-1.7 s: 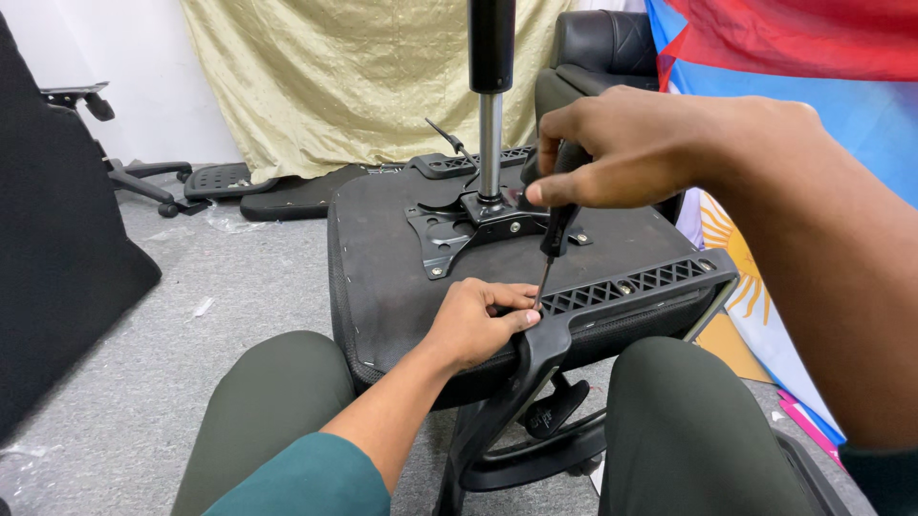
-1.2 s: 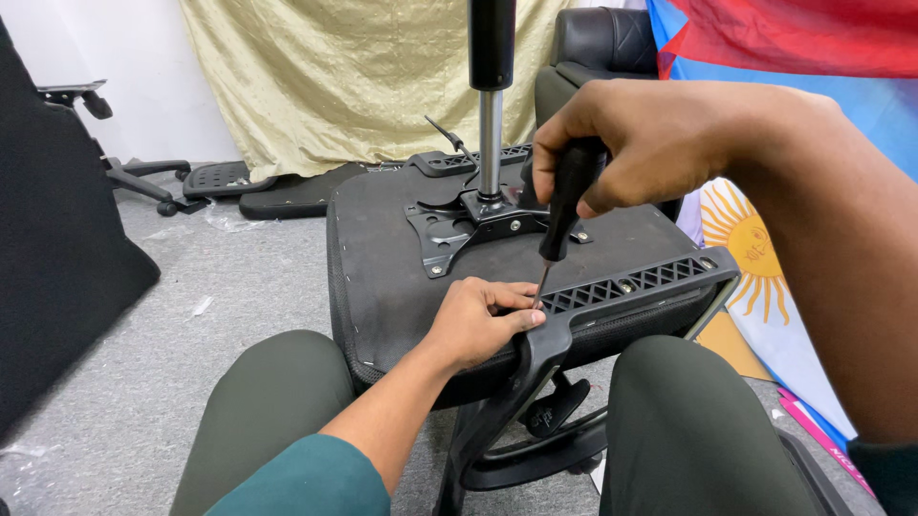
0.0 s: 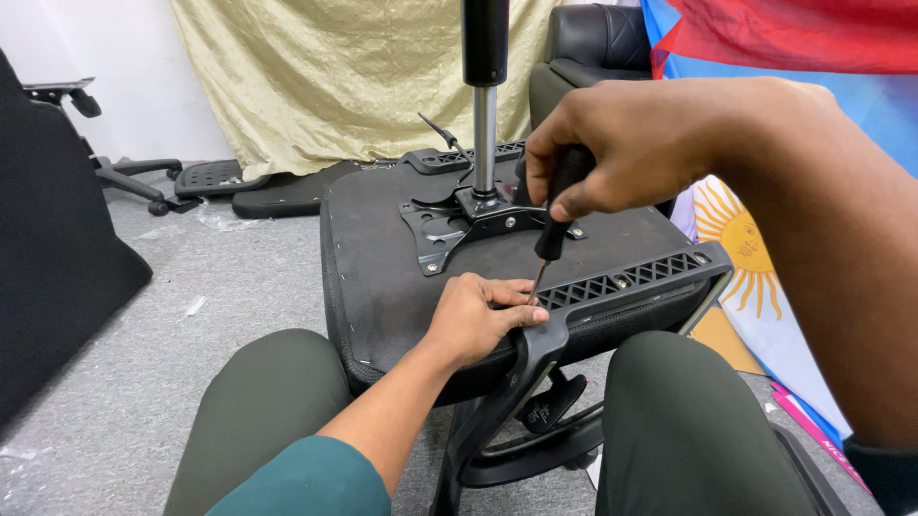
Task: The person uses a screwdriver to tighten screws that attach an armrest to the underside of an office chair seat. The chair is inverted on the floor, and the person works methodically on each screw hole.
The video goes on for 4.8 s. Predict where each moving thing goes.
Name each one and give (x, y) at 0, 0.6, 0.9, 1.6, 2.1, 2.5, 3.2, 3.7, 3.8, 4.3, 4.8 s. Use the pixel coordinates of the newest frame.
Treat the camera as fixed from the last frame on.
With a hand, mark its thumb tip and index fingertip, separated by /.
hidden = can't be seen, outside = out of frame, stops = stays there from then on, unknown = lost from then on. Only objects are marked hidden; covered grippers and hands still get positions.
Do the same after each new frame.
right hand: (560, 220)/(550, 206) (551, 206)/(561, 195) (555, 206)/(568, 188) (555, 210)/(560, 193) (543, 238)/(531, 216) (551, 232)/(531, 212) (540, 206)/(541, 177) (540, 215)/(542, 192) (546, 219)/(532, 185) (548, 222)/(537, 199) (556, 211)/(558, 178)

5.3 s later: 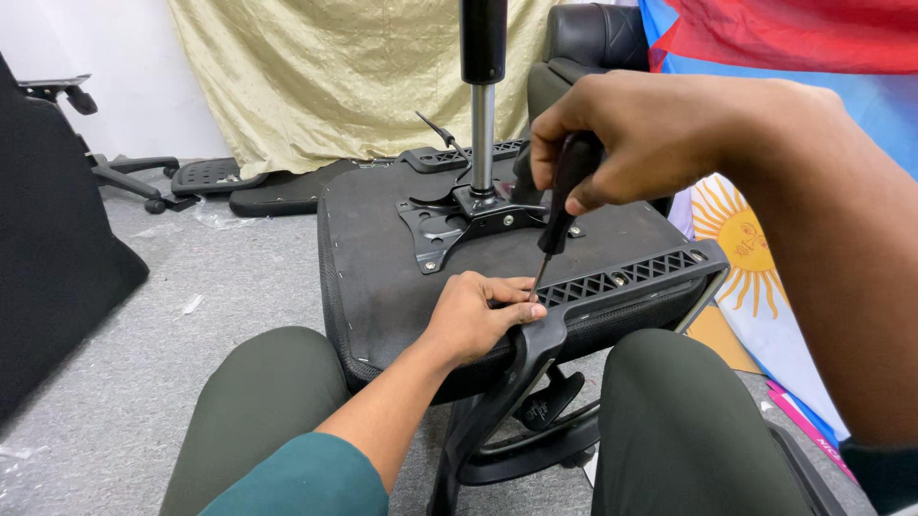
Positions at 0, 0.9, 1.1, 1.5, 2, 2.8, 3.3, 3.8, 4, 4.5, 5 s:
black-handled screwdriver: (558, 221) (553, 223) (546, 225) (550, 224) (562, 221) (541, 229) (550, 229) (551, 220) (568, 216) (626, 201) (633, 199)
left hand: (541, 313)/(536, 294) (542, 314)/(536, 295) (543, 316)/(538, 293) (543, 314)/(535, 296) (540, 312)/(536, 296) (542, 313)/(538, 295) (543, 313)/(537, 296) (547, 315)/(537, 297) (552, 330)/(544, 289) (559, 361)/(535, 281) (535, 357)/(525, 285)
right hand: (558, 216)/(549, 190) (556, 217)/(550, 203) (542, 211)/(547, 188) (561, 209)/(563, 191) (549, 202)/(580, 191) (560, 220)/(518, 213) (560, 219)/(565, 201) (542, 202)/(560, 183) (544, 177)/(582, 175) (617, 143)/(655, 156) (619, 151)/(663, 152)

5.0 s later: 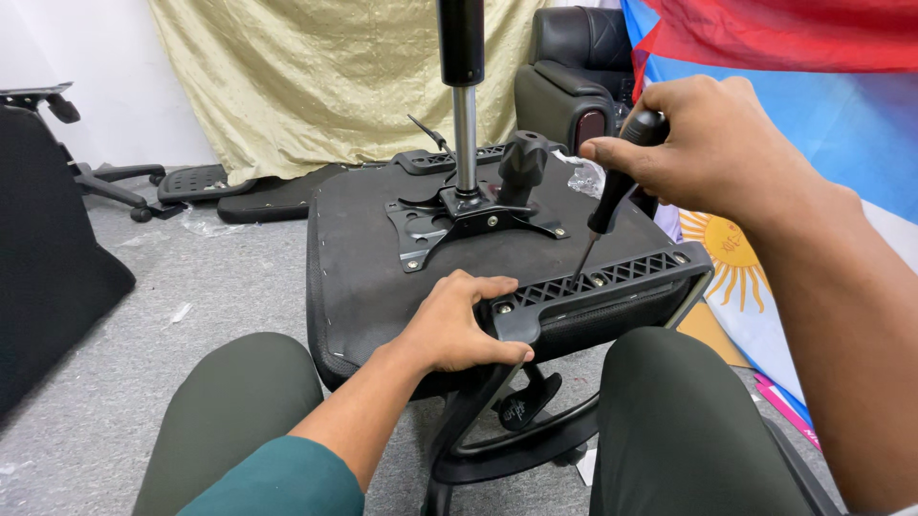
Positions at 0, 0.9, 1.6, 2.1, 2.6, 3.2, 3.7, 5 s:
black-handled screwdriver: (610, 201) (604, 199) (585, 207) (571, 208) (577, 221) (573, 221) (567, 209) (562, 211)
left hand: (520, 359)/(510, 288) (467, 347)/(491, 282) (469, 351)/(488, 283) (559, 311)/(557, 294) (556, 313)/(551, 302) (559, 317)/(544, 307) (558, 315)/(544, 306) (559, 314)/(551, 298)
right hand: (594, 154)/(637, 154) (593, 169)/(625, 127) (582, 185)/(586, 119) (555, 147)/(558, 129) (582, 157)/(585, 144) (604, 104)/(572, 163) (577, 113)/(571, 113) (546, 151)/(554, 114)

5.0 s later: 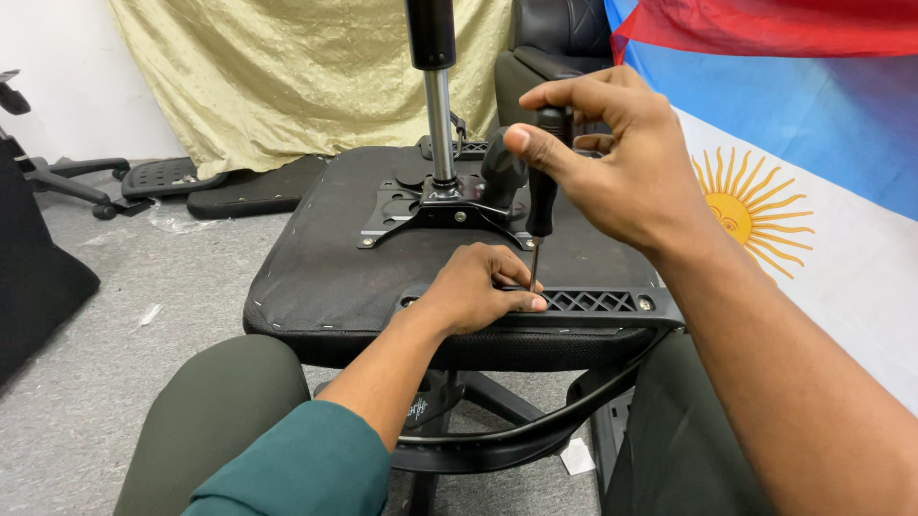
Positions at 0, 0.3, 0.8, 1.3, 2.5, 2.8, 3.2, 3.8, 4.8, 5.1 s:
right hand: (524, 140)/(531, 103) (541, 133)/(529, 109) (554, 121)/(541, 94) (533, 116)/(558, 121) (536, 180)/(553, 164) (541, 179)/(560, 158) (574, 199)/(553, 182) (558, 197)/(538, 179) (538, 163)/(566, 146) (542, 161)/(560, 154)

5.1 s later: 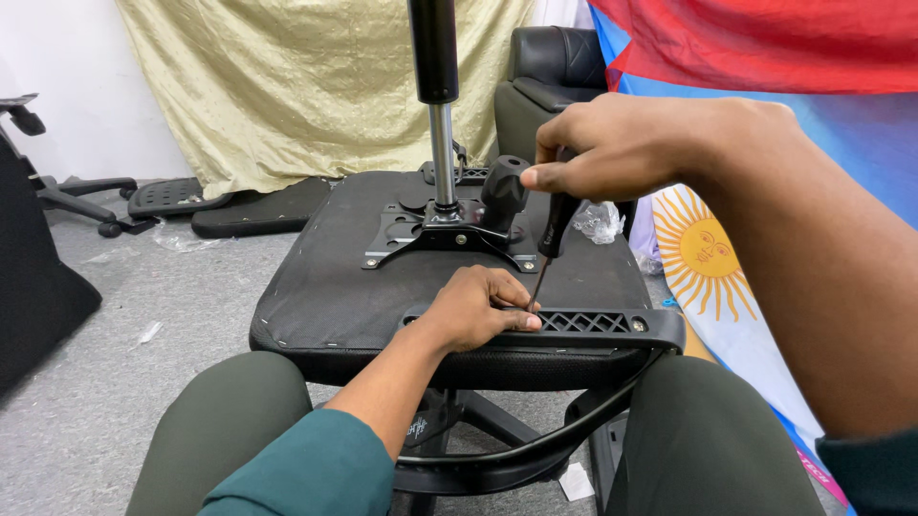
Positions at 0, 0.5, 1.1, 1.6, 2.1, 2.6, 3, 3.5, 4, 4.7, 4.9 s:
right hand: (545, 184)/(562, 176) (537, 217)/(539, 191) (530, 217)/(534, 187) (551, 224)/(535, 205) (557, 221)/(546, 203) (541, 205)/(553, 184) (551, 215)/(541, 201) (536, 220)/(540, 189) (553, 222)/(543, 198) stops

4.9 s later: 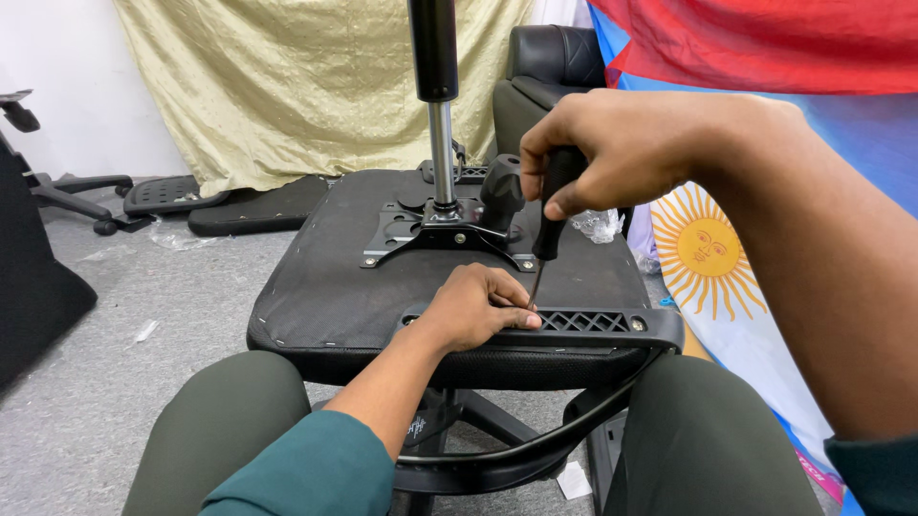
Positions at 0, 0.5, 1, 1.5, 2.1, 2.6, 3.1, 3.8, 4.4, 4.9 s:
right hand: (552, 223)/(537, 200) (541, 207)/(551, 183) (558, 224)/(536, 207) (560, 206)/(564, 194) (546, 206)/(563, 194) (550, 219)/(547, 180) (558, 225)/(542, 201) (555, 220)/(538, 190) (549, 222)/(524, 198) (540, 206)/(550, 190)

